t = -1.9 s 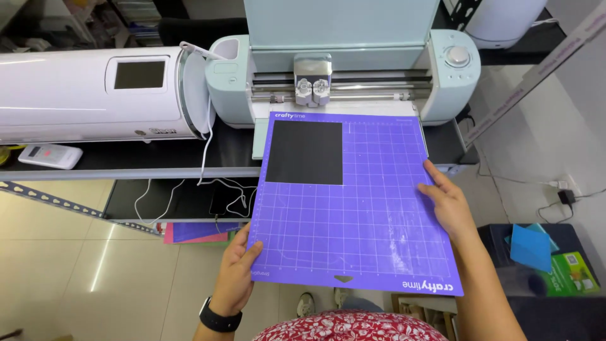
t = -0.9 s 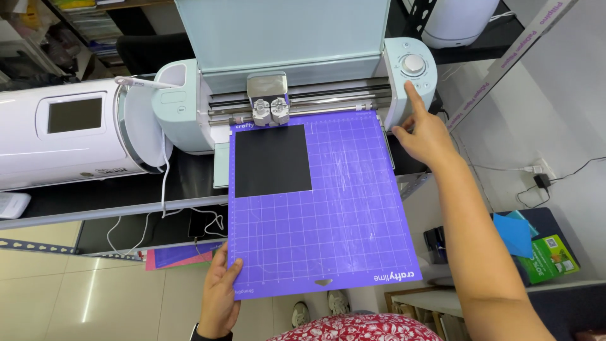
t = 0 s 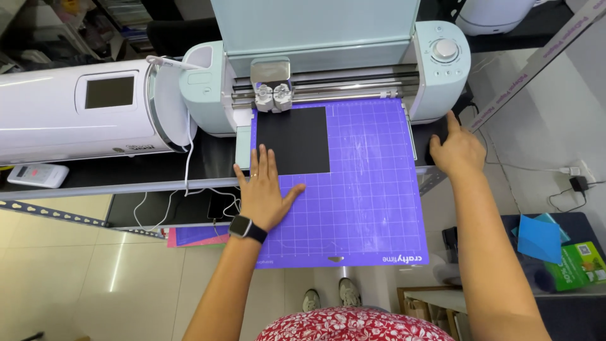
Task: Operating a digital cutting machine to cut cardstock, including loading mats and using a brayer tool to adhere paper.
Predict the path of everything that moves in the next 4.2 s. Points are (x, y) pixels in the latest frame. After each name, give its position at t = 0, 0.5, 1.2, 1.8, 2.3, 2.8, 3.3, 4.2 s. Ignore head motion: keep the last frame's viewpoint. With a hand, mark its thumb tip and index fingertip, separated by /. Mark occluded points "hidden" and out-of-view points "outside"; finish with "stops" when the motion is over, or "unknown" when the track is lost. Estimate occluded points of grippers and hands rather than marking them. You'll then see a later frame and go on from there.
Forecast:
left hand: (306, 185)/(271, 152) (260, 181)/(247, 182) (207, 142)/(210, 139) (212, 145)/(218, 143) (222, 158)/(222, 156) (221, 158)/(216, 162) (220, 159)/(216, 161) (204, 176)/(205, 176)
right hand: (434, 136)/(451, 114) (432, 135)/(446, 116) (431, 136)/(449, 115) (432, 135)/(449, 114) (431, 136)/(447, 118) (431, 136)/(445, 118) (431, 136)/(443, 120) (438, 123)/(447, 71)

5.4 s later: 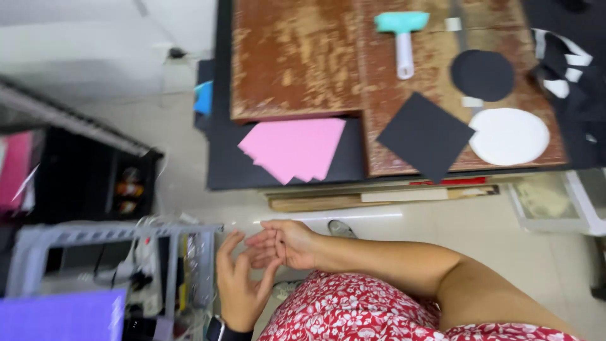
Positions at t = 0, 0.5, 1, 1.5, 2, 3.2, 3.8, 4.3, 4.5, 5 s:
black cardstock scraps: (554, 64) (554, 64) (554, 64) (554, 64) (519, 113) outside outside outside stops
white paper offcut with round hole: (562, 59) (562, 59) (562, 59) (562, 59) (562, 59) (562, 59) (526, 81) (579, 84) outside outside
left hand: (276, 260)/(257, 250) (333, 184)/(333, 187) (386, 161)/(382, 164) (602, 137)/outside (541, 112)/(533, 76) outside (546, 116)/(542, 108) outside/(604, 129) outside outside
right hand: (262, 224)/(246, 246) (553, 66)/(554, 87) outside outside outside outside outside outside outside outside

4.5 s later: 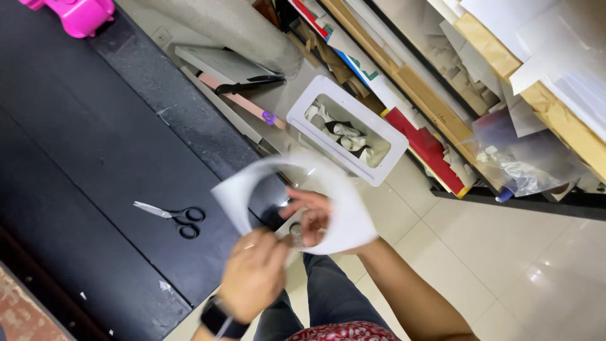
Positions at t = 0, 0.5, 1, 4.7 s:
white paper offcut with round hole: (294, 202) (326, 181) (350, 129) hidden
left hand: (277, 263)/(290, 241) (310, 240)/(335, 218) (283, 221)/(308, 196) outside
right hand: (303, 245)/(290, 193) (358, 189)/(351, 186) (378, 124)/(375, 121) outside

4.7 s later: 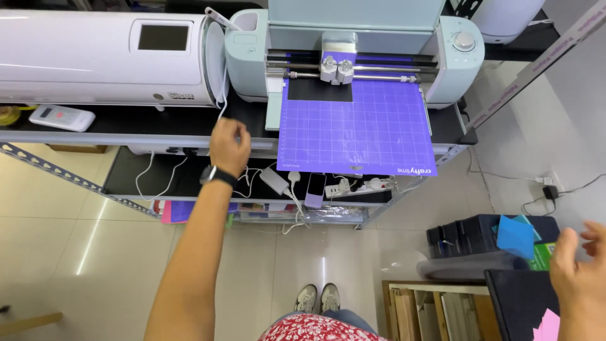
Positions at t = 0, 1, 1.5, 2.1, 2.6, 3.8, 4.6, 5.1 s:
left hand: (242, 130)/(244, 131) (240, 106)/(238, 119) (237, 106)/(236, 119) stops
right hand: (572, 233)/(586, 224) (539, 272)/(546, 276) (540, 271)/(547, 275) (539, 271)/(545, 275) (538, 271)/(547, 274) (540, 270)/(546, 274) stops

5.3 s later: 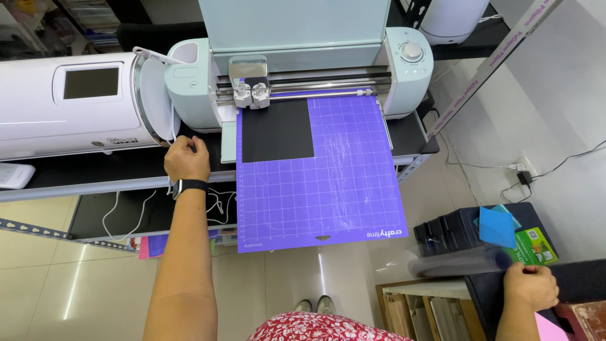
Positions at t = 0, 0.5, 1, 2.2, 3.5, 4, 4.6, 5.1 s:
right hand: (522, 264)/(528, 268) (522, 263)/(528, 267) (523, 262)/(527, 266) (398, 79)/(435, 57) (396, 80)/(421, 63) (396, 78)/(422, 62) (397, 78)/(408, 74) (382, 194)/(402, 175)

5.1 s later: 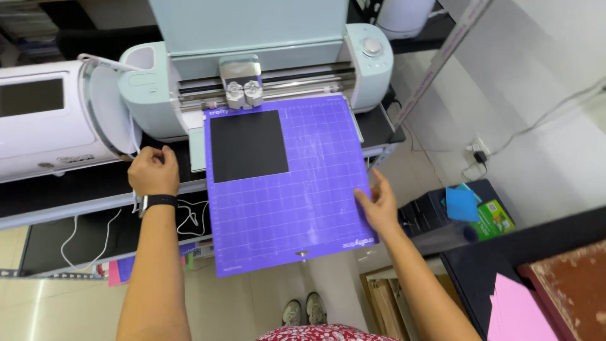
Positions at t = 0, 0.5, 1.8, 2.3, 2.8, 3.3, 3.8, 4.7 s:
purple cutting mat: (287, 180) (372, 238) outside outside outside outside outside hidden
black cardstock square: (248, 146) (317, 189) outside outside outside outside outside outside
left hand: (164, 147)/(161, 157) (303, 231)/(302, 218) outside outside outside outside outside unknown
right hand: (355, 191)/(372, 170) (460, 297)/(461, 280) outside outside outside outside outside outside

